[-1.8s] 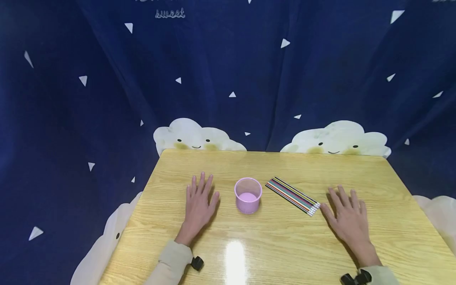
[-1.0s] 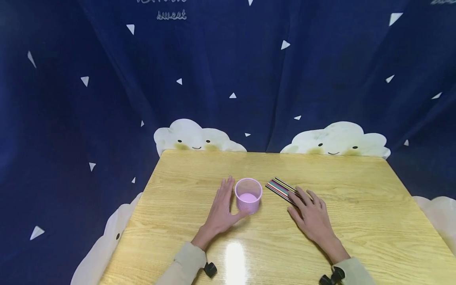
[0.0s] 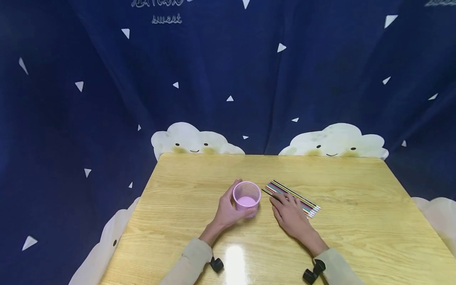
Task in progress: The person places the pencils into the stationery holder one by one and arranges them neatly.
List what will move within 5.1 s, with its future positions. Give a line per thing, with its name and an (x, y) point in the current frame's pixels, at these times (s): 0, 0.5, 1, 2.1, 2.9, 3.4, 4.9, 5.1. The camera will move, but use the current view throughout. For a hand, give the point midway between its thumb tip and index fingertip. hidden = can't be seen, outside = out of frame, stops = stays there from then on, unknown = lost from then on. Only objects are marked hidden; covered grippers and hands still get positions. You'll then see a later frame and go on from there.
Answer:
black striped pencil: (284, 204) (283, 205) (281, 206) (280, 202) (279, 198) (275, 190) (246, 187) (245, 188)
right hand: (273, 202) (272, 201) (272, 202) (274, 197) (277, 190) (276, 183) (246, 183) (245, 185)

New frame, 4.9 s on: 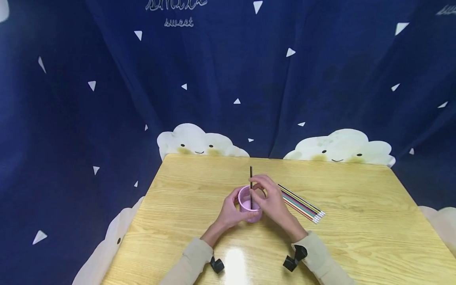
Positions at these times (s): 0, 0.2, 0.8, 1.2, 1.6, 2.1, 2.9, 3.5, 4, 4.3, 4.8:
right hand: (251, 186) (250, 188) (251, 188) (252, 189) (260, 187) (274, 189) (283, 200) (283, 204) (282, 206) stops

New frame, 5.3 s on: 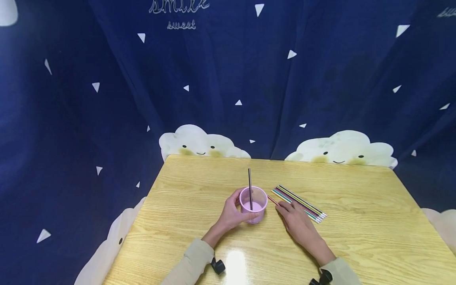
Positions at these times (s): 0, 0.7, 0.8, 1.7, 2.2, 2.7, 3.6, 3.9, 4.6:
red striped pencil: (290, 212) (289, 213) (289, 213) (288, 208) (286, 204) (283, 199) (277, 173) (270, 174) (260, 187)
right hand: (280, 208) (280, 208) (281, 209) (282, 203) (282, 198) (282, 194) (278, 171) (272, 171) (261, 185)

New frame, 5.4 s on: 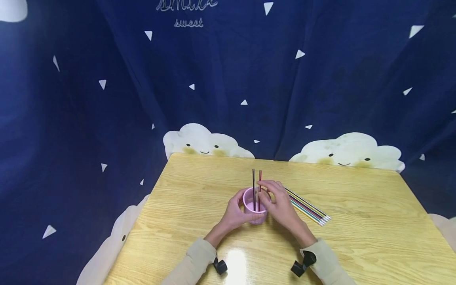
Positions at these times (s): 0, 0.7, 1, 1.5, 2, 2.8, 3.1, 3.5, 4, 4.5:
right hand: (260, 188) (263, 188) (275, 187) (285, 199) (285, 205) stops

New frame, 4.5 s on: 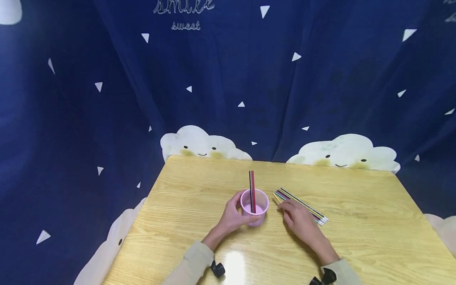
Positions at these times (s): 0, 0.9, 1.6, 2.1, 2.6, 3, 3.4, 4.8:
orange-yellow pencil: (291, 215) (290, 213) (283, 195) (278, 178) (265, 182) (262, 189) (259, 191) (255, 191)
right hand: (283, 209) (284, 201) (282, 184) (281, 170) (268, 174) (264, 181) (261, 185) (267, 189)

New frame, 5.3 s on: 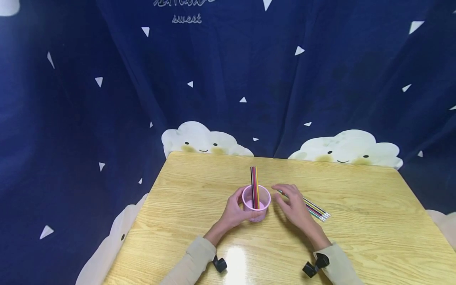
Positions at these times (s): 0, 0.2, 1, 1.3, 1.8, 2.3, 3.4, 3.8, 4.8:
teal striped pencil: (299, 204) (299, 204) (299, 204) (299, 204) (298, 205) (297, 206) (293, 211) (292, 211) (288, 207)
right hand: (276, 191) (278, 193) (285, 201) (285, 201) (284, 203) (284, 204) (284, 205) (284, 205) (282, 194)

